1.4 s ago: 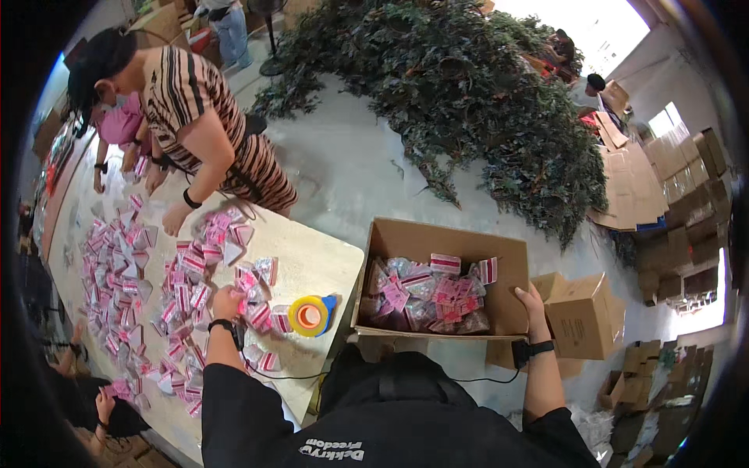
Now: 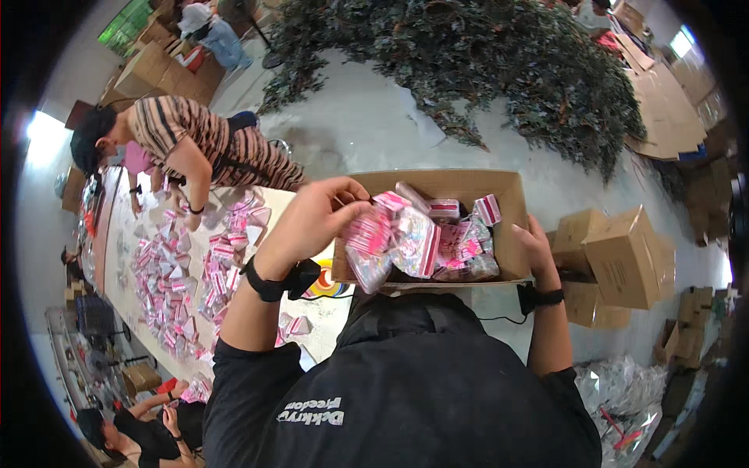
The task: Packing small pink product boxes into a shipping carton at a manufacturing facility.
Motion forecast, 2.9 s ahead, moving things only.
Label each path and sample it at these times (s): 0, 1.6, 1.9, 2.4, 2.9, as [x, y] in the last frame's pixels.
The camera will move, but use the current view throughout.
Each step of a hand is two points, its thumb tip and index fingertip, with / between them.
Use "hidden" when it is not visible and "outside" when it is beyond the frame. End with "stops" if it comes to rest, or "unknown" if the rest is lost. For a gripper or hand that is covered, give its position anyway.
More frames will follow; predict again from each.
left hand: [367, 207]/[363, 200] [410, 292]/[403, 275] [410, 267]/[400, 241] [451, 254]/[429, 212] [452, 239]/[438, 203]
right hand: [516, 226]/[512, 214] [491, 281]/[486, 275] [499, 269]/[490, 234] [493, 242]/[503, 212] [490, 238]/[515, 222]

